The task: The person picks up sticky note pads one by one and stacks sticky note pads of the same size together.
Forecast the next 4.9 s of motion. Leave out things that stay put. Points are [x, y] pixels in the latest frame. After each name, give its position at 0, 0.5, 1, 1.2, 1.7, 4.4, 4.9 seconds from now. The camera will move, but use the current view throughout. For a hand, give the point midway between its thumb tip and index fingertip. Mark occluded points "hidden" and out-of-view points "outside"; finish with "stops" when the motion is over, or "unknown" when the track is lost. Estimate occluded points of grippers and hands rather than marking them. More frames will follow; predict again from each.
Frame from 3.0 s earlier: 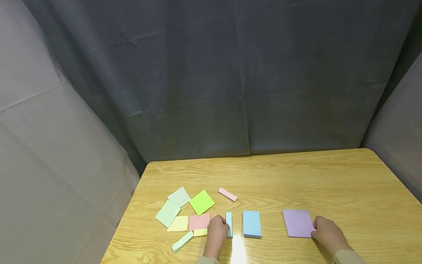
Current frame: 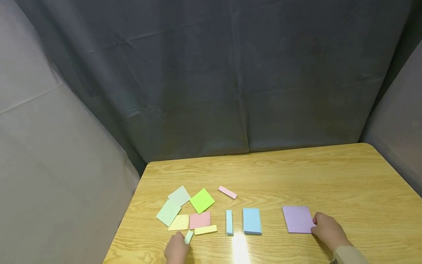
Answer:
narrow pale green sticky note pad: [187, 241] [188, 242] [191, 244] [191, 245] [193, 247] [224, 216] [229, 220]
left hand: [193, 241] [195, 240] [197, 241] [198, 241] [200, 240] [228, 211] [233, 214]

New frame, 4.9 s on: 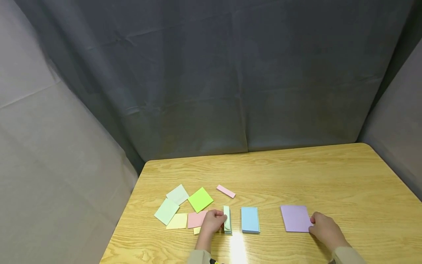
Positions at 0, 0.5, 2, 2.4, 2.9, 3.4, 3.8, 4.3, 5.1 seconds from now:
pink rectangular sticky note pad: [198, 219] [198, 219] [198, 219] [200, 218] [201, 219] [199, 222] [197, 224] [195, 233] [194, 233]
narrow yellow sticky note pad: [198, 230] [198, 230] [198, 230] [198, 230] [206, 228] stops
left hand: [231, 213] [231, 214] [208, 209] [207, 216] [206, 218] [205, 219] [203, 222] [199, 228] [194, 229]

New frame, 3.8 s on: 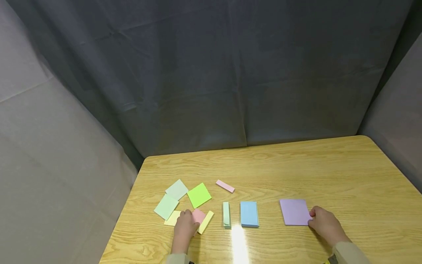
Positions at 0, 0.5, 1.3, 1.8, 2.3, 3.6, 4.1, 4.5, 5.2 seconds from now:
pink rectangular sticky note pad: [196, 219] [194, 228] [194, 228] [193, 228] [190, 225] [215, 209] [226, 208] [233, 207] [245, 209]
left hand: [202, 217] [199, 223] [194, 224] [195, 225] [192, 220] [215, 204] [226, 203] [232, 203] [243, 204]

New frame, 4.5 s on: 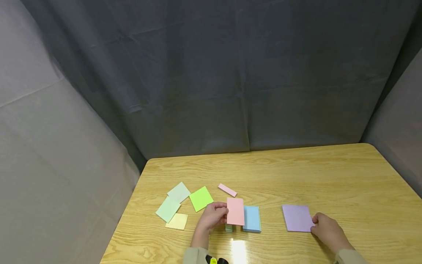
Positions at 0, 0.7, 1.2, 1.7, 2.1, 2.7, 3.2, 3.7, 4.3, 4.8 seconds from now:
pink rectangular sticky note pad: [235, 211] [247, 214] [250, 216] stops
left hand: [235, 206] [245, 208] [249, 211] [249, 212] [247, 214] [242, 208] [227, 205] [212, 207] [195, 210] [182, 206]

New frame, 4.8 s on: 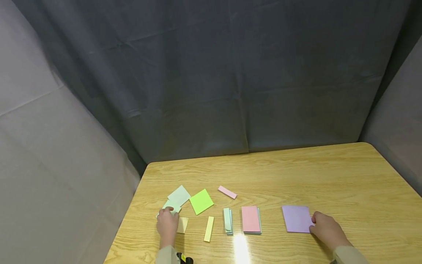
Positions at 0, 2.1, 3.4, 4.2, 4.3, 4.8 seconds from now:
pale green square sticky note pad: [169, 211] [174, 221] [173, 223] [175, 221] [177, 218] [193, 204]
left hand: [182, 209] [173, 220] [171, 223] [173, 220] [175, 217] [190, 203]

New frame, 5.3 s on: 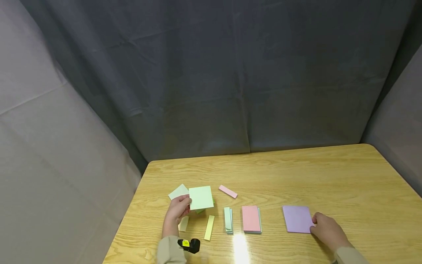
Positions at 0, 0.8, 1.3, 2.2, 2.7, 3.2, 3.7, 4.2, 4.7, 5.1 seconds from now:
pale green square sticky note pad: [201, 198] [214, 196] [223, 195] [231, 196] [242, 198] [251, 201] [262, 203] [273, 207] [283, 209] [291, 213]
left hand: [198, 196] [210, 195] [218, 194] [227, 194] [237, 196] [245, 197] [256, 199] [266, 203] [275, 204] [284, 208]

